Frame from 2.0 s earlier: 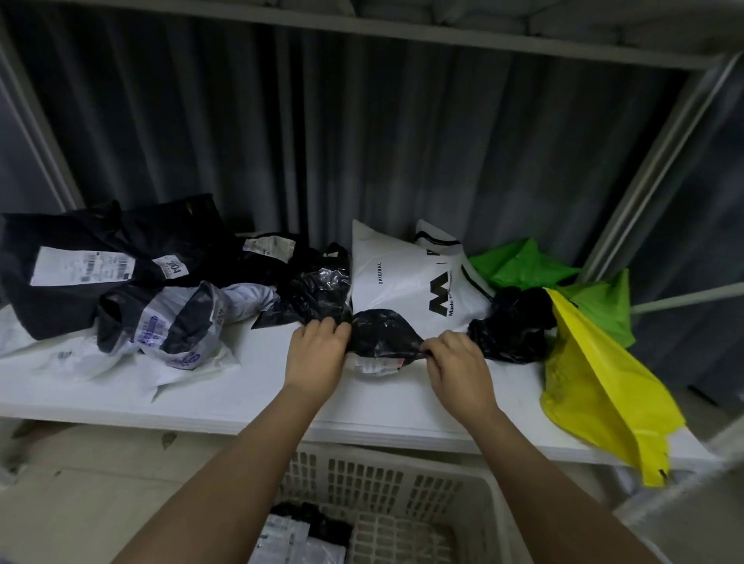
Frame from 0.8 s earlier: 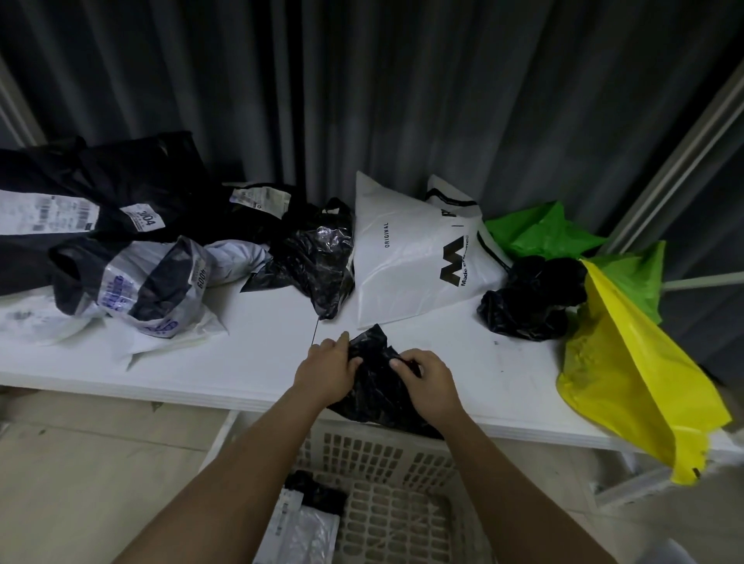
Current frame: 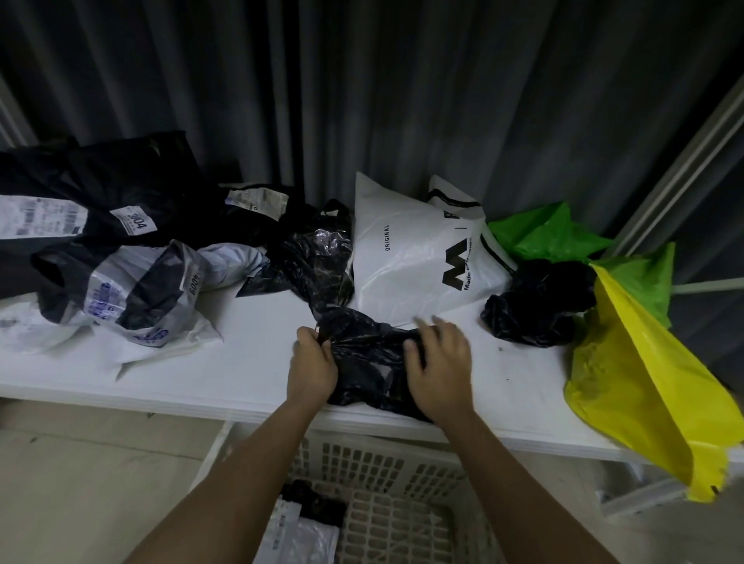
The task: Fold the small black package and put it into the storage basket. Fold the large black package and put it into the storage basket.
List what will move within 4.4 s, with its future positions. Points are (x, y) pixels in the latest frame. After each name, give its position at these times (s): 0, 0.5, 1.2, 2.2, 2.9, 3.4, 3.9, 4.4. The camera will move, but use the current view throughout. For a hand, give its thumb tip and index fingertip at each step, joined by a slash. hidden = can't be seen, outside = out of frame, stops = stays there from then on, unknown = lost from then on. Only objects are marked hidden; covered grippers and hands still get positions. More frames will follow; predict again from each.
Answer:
small black package: (372, 364) (385, 364) (380, 368) (380, 383) (387, 428) (269, 539) (270, 550) (279, 503)
left hand: (324, 340)/(318, 343) (382, 353)/(381, 319) (374, 364)/(376, 328) (377, 381)/(376, 345) (348, 430)/(345, 395) (211, 539)/(208, 486) (244, 529)/(248, 493) (250, 413)/(262, 400)
right hand: (411, 340)/(417, 321) (382, 362)/(384, 339) (380, 366)/(384, 331) (382, 380)/(382, 346) (388, 449)/(392, 442) (296, 555)/(306, 536) (288, 557)/(320, 521) (284, 425)/(275, 419)

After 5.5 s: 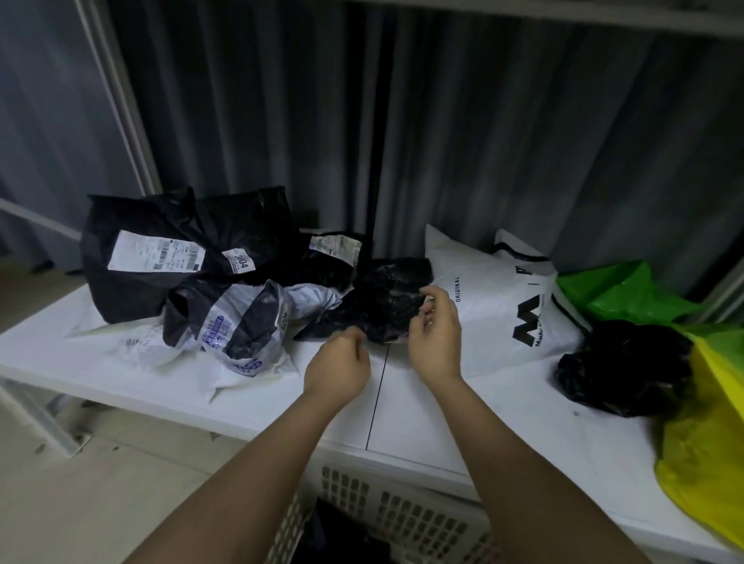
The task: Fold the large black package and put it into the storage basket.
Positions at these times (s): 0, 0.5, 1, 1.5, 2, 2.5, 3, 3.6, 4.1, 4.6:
large black package: (378, 300) (406, 325) (417, 353) (446, 382) (504, 369) (508, 381) (449, 373) (439, 438) (433, 430) (428, 433)
left hand: (359, 345)/(364, 331) (389, 296)/(385, 270) (371, 250)/(392, 229) (402, 224)/(374, 203) (360, 377)/(316, 356) (397, 402)/(430, 422) (325, 364)/(329, 379) (407, 413)/(390, 370) (431, 432)/(420, 385) (423, 438)/(414, 394)
right hand: (421, 316)/(418, 291) (435, 246)/(425, 225) (520, 292)/(554, 258) (552, 320)/(546, 332) (608, 332)/(595, 326) (638, 362)/(609, 343) (542, 435)/(553, 395) (524, 467)/(544, 423) (435, 437)/(443, 391) (427, 446)/(440, 404)

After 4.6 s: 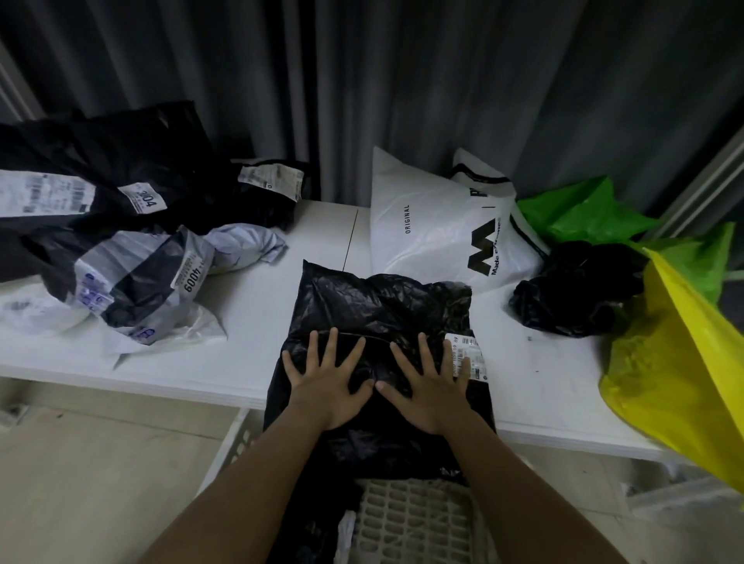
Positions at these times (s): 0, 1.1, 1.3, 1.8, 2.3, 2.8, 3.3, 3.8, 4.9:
large black package: (379, 372) (390, 380) (404, 374) (405, 255) (376, 308) (361, 339) (359, 336) (370, 391) (374, 412)
left hand: (372, 378)/(363, 335) (368, 272)/(314, 174) (366, 250)/(356, 203) (299, 208)/(300, 202) (269, 308)/(262, 306) (358, 379)/(343, 340) (344, 381)/(332, 330) (340, 376)/(316, 339) (370, 365)/(349, 311)
right hand: (376, 385)/(391, 342) (477, 288)/(460, 258) (474, 252)/(439, 225) (469, 311)/(537, 309) (459, 366)/(480, 326) (370, 383)/(382, 347) (367, 385)/(379, 337) (436, 347)/(464, 322) (383, 362)/(397, 319)

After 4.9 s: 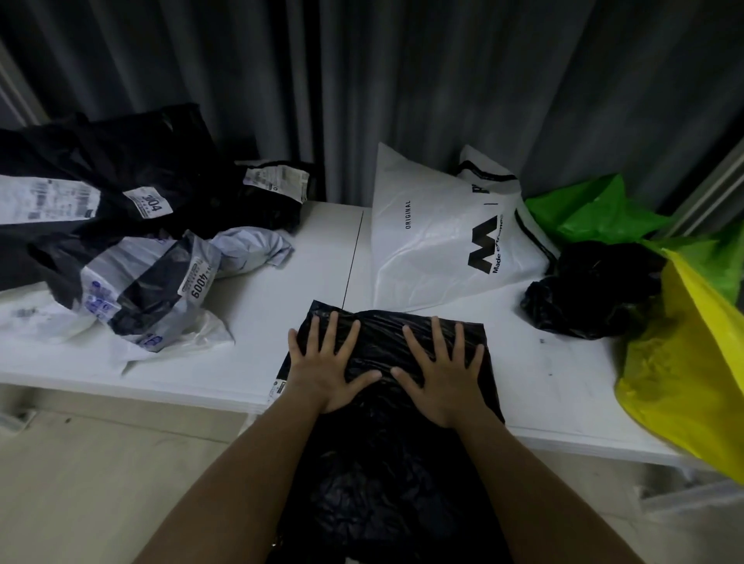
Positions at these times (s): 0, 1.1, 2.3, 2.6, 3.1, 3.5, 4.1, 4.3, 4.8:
large black package: (386, 419) (394, 415) (379, 408) (386, 448) (418, 546) outside outside outside (404, 477)
left hand: (382, 372)/(358, 316) (388, 393)/(374, 345) (282, 397)/(266, 385) (279, 452)/(267, 438) (333, 539)/(331, 527) (334, 538)/(333, 497) (344, 550)/(352, 485) (340, 530)/(342, 496) (344, 503)/(334, 497)
right hand: (394, 368)/(407, 323) (390, 381)/(401, 334) (456, 421)/(484, 402) (488, 497)/(495, 470) outside/(528, 555) outside/(494, 509) outside/(413, 521) outside/(413, 556) (420, 541)/(426, 557)

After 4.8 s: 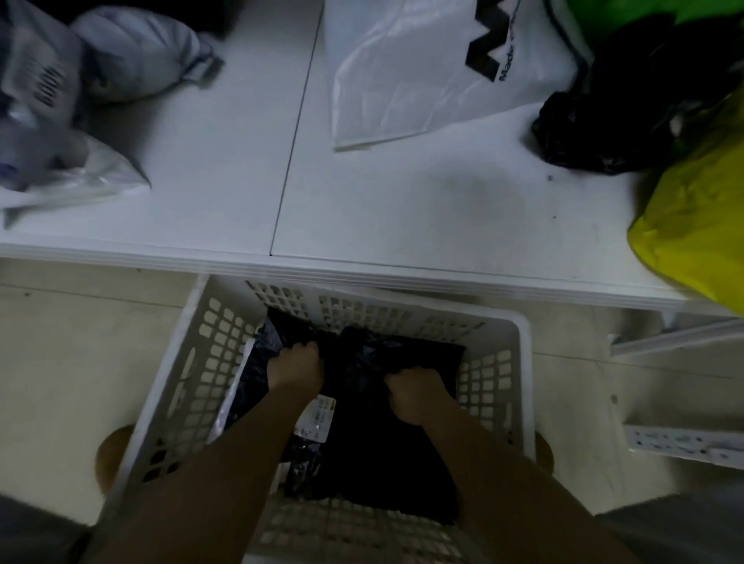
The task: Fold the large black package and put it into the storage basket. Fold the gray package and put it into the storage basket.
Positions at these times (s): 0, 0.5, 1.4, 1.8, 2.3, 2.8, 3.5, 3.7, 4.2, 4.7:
gray package with printed tape: (33, 93) (33, 93) (27, 73) outside (281, 28) (367, 60) (311, 131) (297, 153) (296, 181) (342, 131)
left hand: (318, 357)/(309, 351) (257, 285)/(259, 283) outside outside outside outside outside outside outside unknown
right hand: (394, 385)/(399, 397) (341, 325)/(349, 323) outside/(32, 35) outside (338, 2)/outside (472, 35)/outside (413, 126)/outside (393, 55)/(381, 68) (400, 82)/(371, 121) (557, 1)/(517, 22)

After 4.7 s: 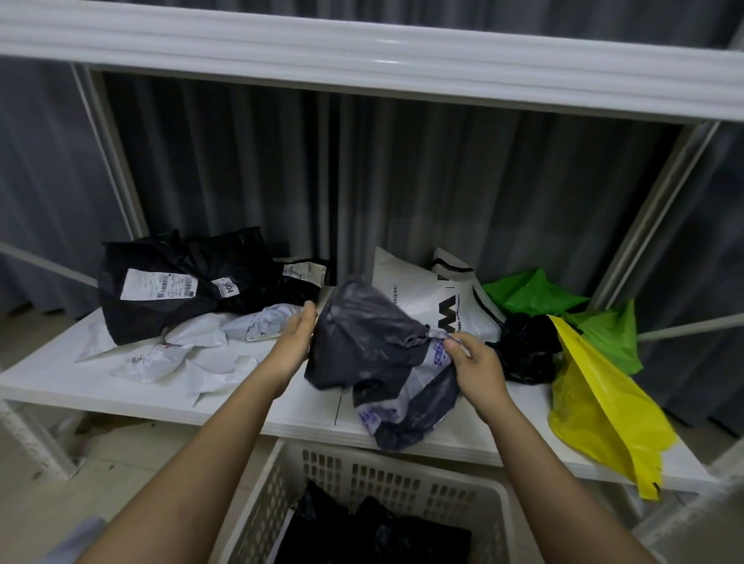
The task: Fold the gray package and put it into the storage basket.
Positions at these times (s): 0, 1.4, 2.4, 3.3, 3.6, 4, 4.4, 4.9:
gray package with printed tape: (381, 363) (381, 340) (373, 331) (386, 346) (382, 345) (386, 356) (381, 386) (379, 394)
left hand: (315, 294)/(326, 311) (299, 335)/(307, 332) (310, 340)/(296, 325) (292, 317)/(295, 318) (320, 333)/(311, 342) (323, 369)/(315, 373) (326, 408)/(318, 400) (372, 386)/(359, 367)
right hand: (446, 339)/(438, 342) (452, 378)/(448, 352) (409, 398)/(432, 336) (442, 351)/(445, 341) (423, 384)/(432, 360) (430, 407)/(430, 388) (434, 430)/(427, 409) (428, 423)/(425, 412)

